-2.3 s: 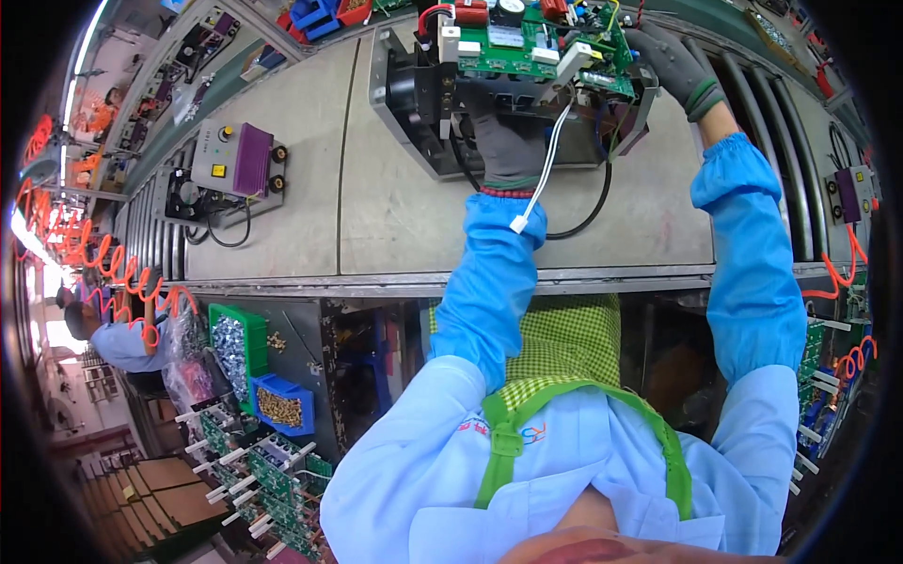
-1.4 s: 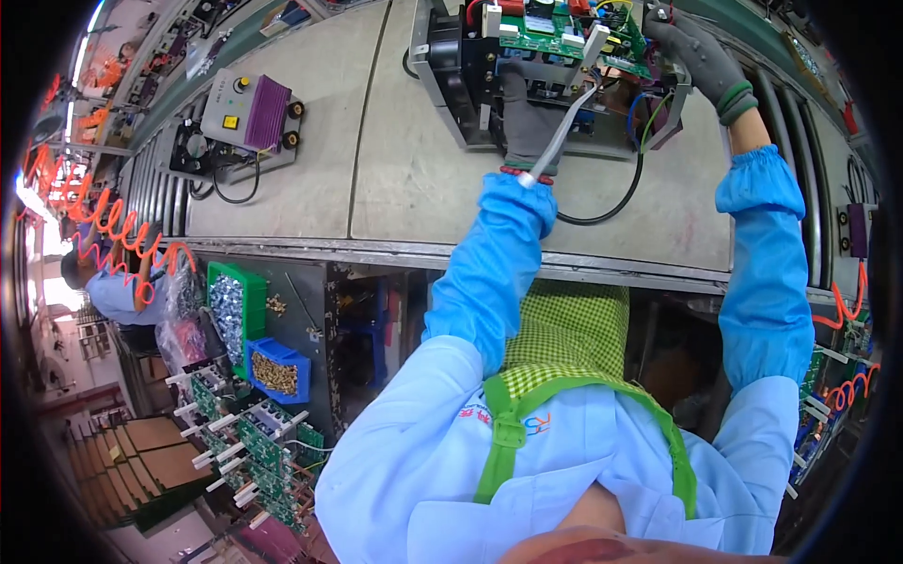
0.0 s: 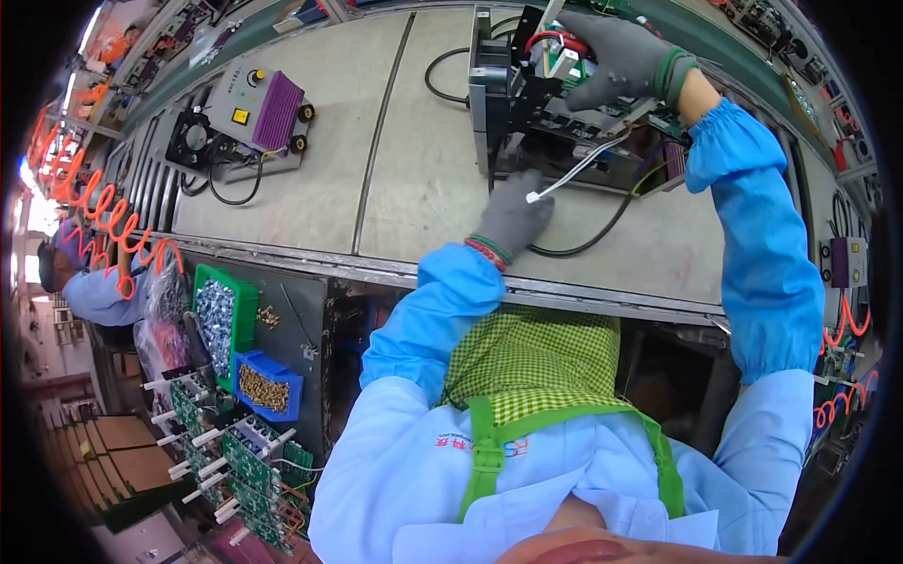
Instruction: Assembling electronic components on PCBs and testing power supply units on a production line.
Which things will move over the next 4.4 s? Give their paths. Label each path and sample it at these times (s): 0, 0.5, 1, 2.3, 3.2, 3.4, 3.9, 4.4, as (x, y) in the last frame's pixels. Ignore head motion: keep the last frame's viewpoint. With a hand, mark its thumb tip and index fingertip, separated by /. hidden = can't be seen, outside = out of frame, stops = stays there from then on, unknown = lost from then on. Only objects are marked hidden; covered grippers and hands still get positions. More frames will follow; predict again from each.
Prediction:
open power supply chassis with green circuit board: (576, 102) (573, 107) (565, 110) (556, 127) (564, 140) stops
left hand: (545, 201)/(536, 180) (529, 178)/(510, 157) (532, 175)/(521, 167) (537, 170)/(519, 150) (253, 225)/(238, 215) (228, 282)/(223, 277) (236, 283)/(228, 274) (187, 274)/(180, 271)
right hand: (583, 102)/(576, 37) (575, 103)/(567, 36) (574, 92)/(551, 30) (571, 107)/(551, 41) (606, 163)/(589, 74) (628, 260)/(618, 186) (619, 290)/(617, 239) (599, 305)/(592, 257)

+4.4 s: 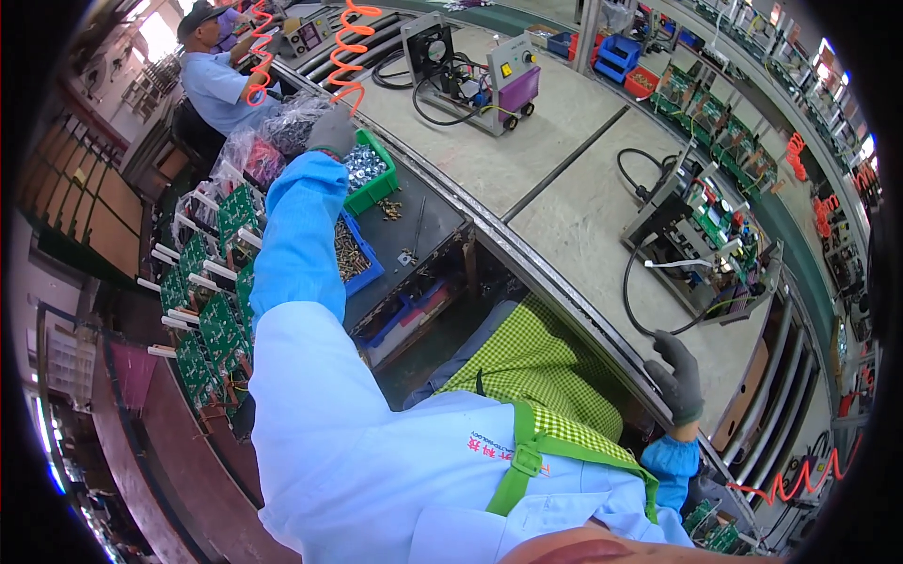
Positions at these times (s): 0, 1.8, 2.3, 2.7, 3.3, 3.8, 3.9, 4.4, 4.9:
open power supply chassis with green circuit board: (703, 237) (703, 263) (702, 261) (703, 260) (705, 251) (704, 247) stops
left hand: (352, 124)/(347, 117) (706, 313)/(705, 310) (712, 322)/(708, 311) (707, 331)/(704, 316) (714, 314)/(712, 306) (709, 321)/(709, 312) stops
right hand: (646, 365)/(656, 333) (722, 305)/(724, 298) (720, 309)/(723, 301) (722, 305)/(724, 298) (720, 300)/(722, 294) (720, 301)/(722, 300) (720, 299)/(722, 296) (719, 305)/(722, 299) (715, 304)/(718, 305)

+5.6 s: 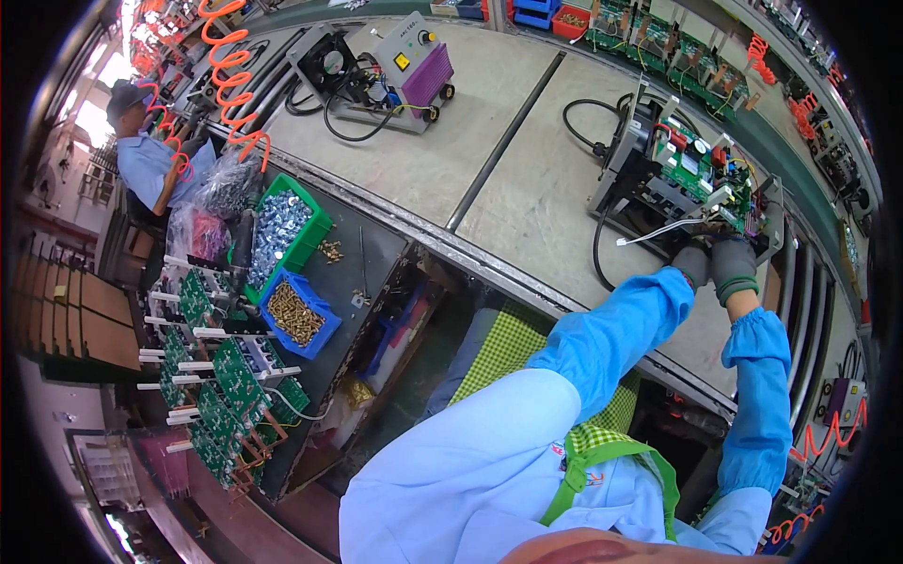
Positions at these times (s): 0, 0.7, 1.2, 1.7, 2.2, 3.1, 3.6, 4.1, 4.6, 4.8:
open power supply chassis with green circuit board: (684, 183) (681, 180) (682, 198) (682, 198) (672, 218) (677, 241) (678, 237) stops
left hand: (707, 268)/(706, 260) (713, 254)/(711, 247) (696, 297)/(708, 288) (679, 285)/(683, 282) (683, 285)/(679, 282) (705, 285)/(701, 268) stops
right hand: (709, 239)/(716, 237) (712, 242)/(717, 247) (688, 285)/(691, 272) (753, 279)/(753, 266) (731, 257)/(738, 237) (771, 215)/(748, 214) (768, 219)/(747, 215) stops

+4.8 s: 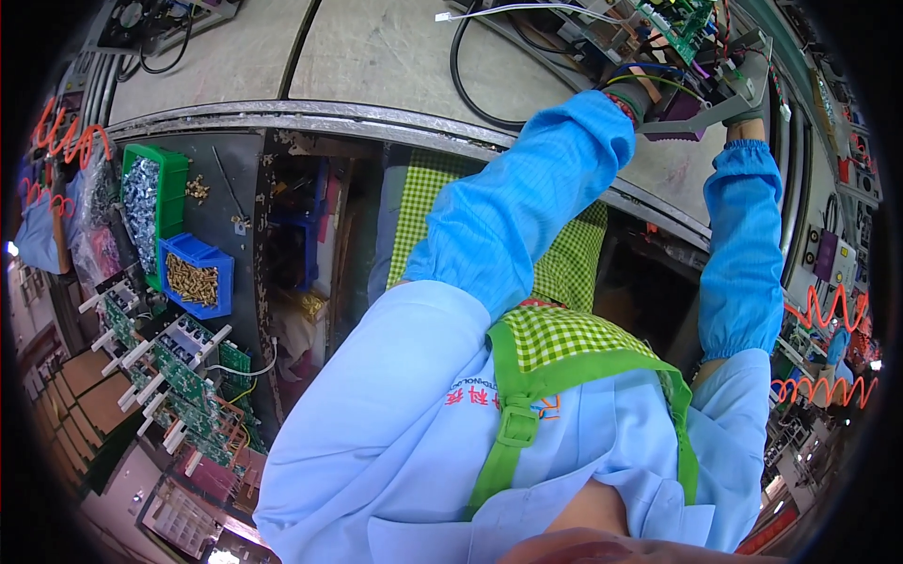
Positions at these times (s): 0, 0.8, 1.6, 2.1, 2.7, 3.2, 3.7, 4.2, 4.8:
open power supply chassis with green circuit board: (628, 34) (644, 34) outside outside (592, 1) (596, 5) (599, 14) (603, 11) (608, 3)
left hand: (658, 97)/(656, 78) (657, 98)/(656, 80) (649, 114)/(653, 98) (655, 104)/(656, 89) (648, 109)/(648, 96) (653, 112)/(651, 99) (654, 108)/(650, 96) (655, 103)/(649, 92) (658, 88)/(649, 78)
right hand: (741, 41)/(716, 30) (737, 39)/(717, 28) (723, 53)/(704, 40) (722, 52)/(704, 36) (705, 51)/(691, 31) (713, 50)/(695, 34) (721, 49)/(700, 33) (723, 47)/(700, 31) (734, 54)/(712, 42)

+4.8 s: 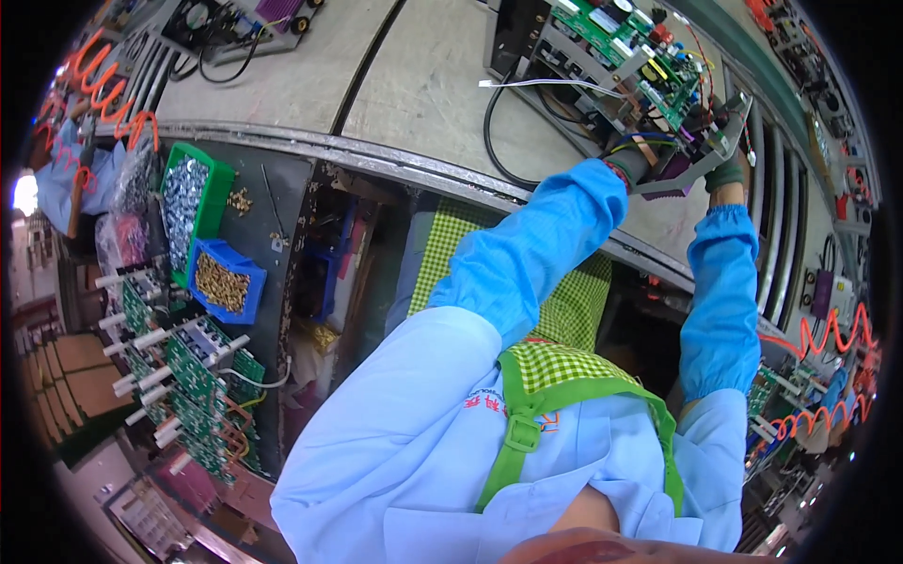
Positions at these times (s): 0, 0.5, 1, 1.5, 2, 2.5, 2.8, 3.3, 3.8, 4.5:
open power supply chassis with green circuit board: (618, 73) (604, 55) (645, 79) stops
gray pneumatic screwdriver with red-banded bit: hidden hidden hidden (668, 281) (679, 299) (569, 277) (566, 268) (559, 272) (574, 256) (594, 233)
left hand: (661, 150)/(653, 141) (639, 208)/(632, 191) (221, 285)/(211, 272) (211, 278)/(202, 263) (197, 276)/(192, 273) (440, 110)/(449, 94) (520, 98)/(536, 105) (532, 120)/(534, 121) (536, 128)/(539, 130) (554, 116)/(553, 103)
right hand: (727, 111)/(708, 102) (682, 139)/(715, 135) (689, 162)/(710, 142) (693, 299)/(704, 290) (709, 328)/(718, 293) (538, 345)/(533, 305) (550, 339)/(543, 313) (541, 327)/(542, 307) unknown

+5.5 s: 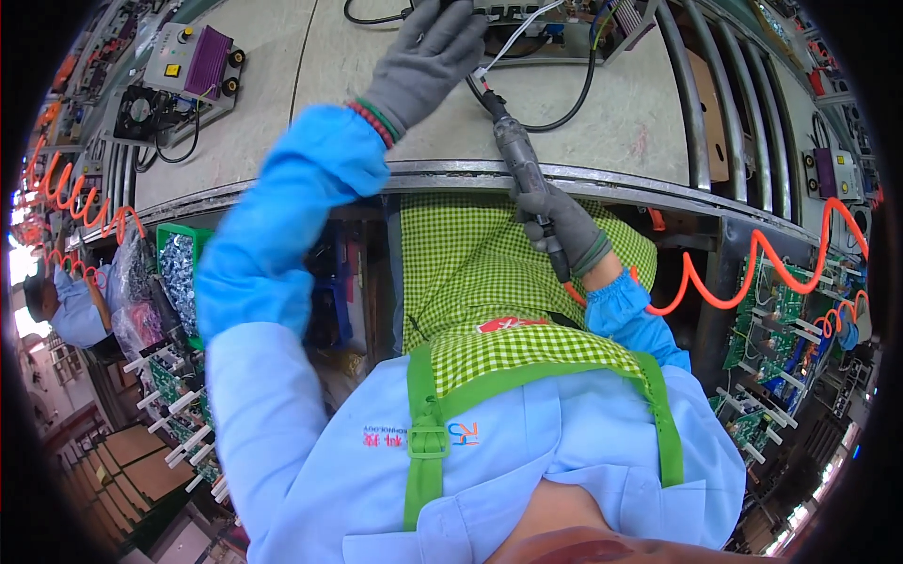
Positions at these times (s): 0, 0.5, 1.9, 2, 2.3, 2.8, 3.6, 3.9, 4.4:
open power supply chassis with green circuit board: (543, 20) (546, 18) outside outside outside outside outside stops
gray pneumatic screwdriver with red-banded bit: (519, 158) (494, 152) (614, 131) (614, 129) (630, 141) stops
black pneumatic nut driver with green inlet: (165, 310) (165, 310) (167, 284) (166, 287) (122, 287) (535, 97) (535, 101) (560, 91) (574, 90)
left hand: (458, 63)/(475, 34) (460, 49)/(494, 33) (184, 306)/(172, 306) (183, 305)/(170, 306) (137, 312)/(127, 309) (511, 169)/(505, 106) (558, 124)/(557, 113) (591, 113)/(586, 105) (609, 109)/(596, 97)
right hand: (522, 196)/(519, 201) (495, 192)/(485, 200) (651, 152)/(637, 119) (654, 146)/(639, 113) (641, 136)/(631, 81) (489, 142)/(502, 84) (590, 18)/(601, 11) (590, 19)/(606, 16) (588, 23)/(607, 18)

